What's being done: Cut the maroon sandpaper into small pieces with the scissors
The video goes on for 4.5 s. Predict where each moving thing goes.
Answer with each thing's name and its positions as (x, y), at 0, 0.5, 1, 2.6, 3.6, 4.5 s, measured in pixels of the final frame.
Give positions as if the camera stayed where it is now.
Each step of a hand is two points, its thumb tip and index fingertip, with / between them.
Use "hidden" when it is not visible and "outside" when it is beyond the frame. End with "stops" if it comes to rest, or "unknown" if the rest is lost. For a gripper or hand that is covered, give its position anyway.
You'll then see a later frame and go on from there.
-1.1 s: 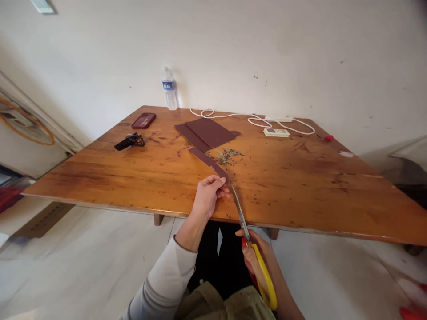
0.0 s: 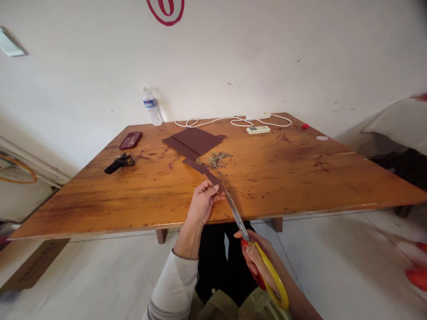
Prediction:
red and yellow handled scissors: (248, 243) (252, 241) (254, 240) (256, 233) (261, 230) (258, 233)
right hand: (246, 243)/(235, 240) (245, 241)/(239, 238) (244, 243)/(240, 238) (251, 237)/(244, 234) (255, 235)/(251, 234) (250, 235)/(247, 236)

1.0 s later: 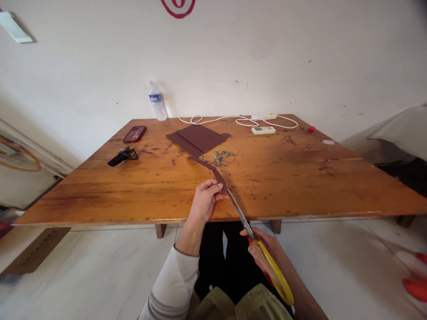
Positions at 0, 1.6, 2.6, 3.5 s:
red and yellow handled scissors: (254, 240) (257, 234) (263, 230) (259, 234)
right hand: (244, 242)/(240, 237) (252, 237)/(244, 234) (256, 236)/(252, 234) (251, 235)/(247, 236)

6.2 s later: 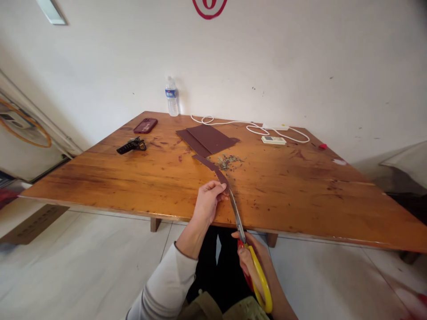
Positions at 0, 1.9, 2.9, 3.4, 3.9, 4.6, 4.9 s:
red and yellow handled scissors: (244, 244) (258, 241) (256, 241) (252, 242) (248, 242) stops
right hand: (237, 245)/(231, 237) (250, 246)/(244, 239) (246, 246)/(243, 240) unknown

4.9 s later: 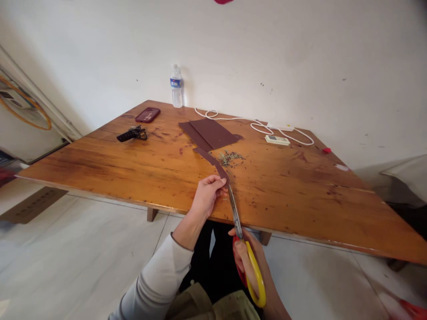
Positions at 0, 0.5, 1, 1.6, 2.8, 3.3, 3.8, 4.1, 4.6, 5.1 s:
red and yellow handled scissors: (241, 239) (241, 241) (246, 239) (253, 236) (248, 239) (244, 238) (242, 237) (241, 239) (247, 239) (252, 235)

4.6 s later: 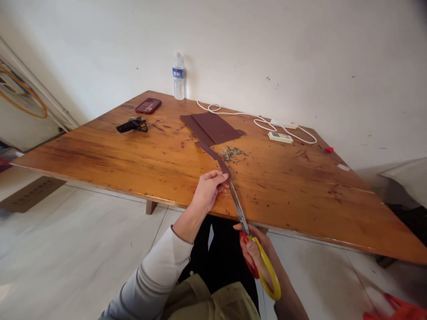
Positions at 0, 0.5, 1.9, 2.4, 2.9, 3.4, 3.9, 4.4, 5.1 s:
right hand: (244, 239)/(234, 230) (247, 238)/(240, 230) (246, 239)/(235, 228) (238, 236)/(232, 227) (236, 235)/(231, 227) (232, 236)/(230, 229) (237, 242)/(230, 230) unknown

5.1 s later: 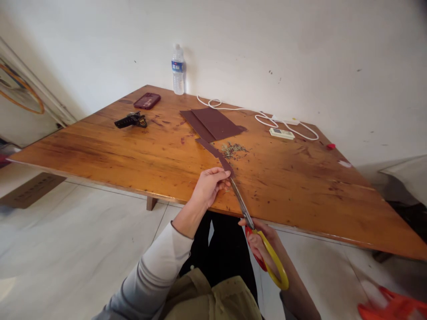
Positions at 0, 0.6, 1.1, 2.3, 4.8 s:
red and yellow handled scissors: (252, 228) (251, 233) (245, 229) (245, 234) (240, 231)
right hand: (245, 231)/(238, 225) (246, 238)/(238, 227) (239, 233)/(232, 223) (234, 234)/(232, 228) (232, 233)/(227, 225)

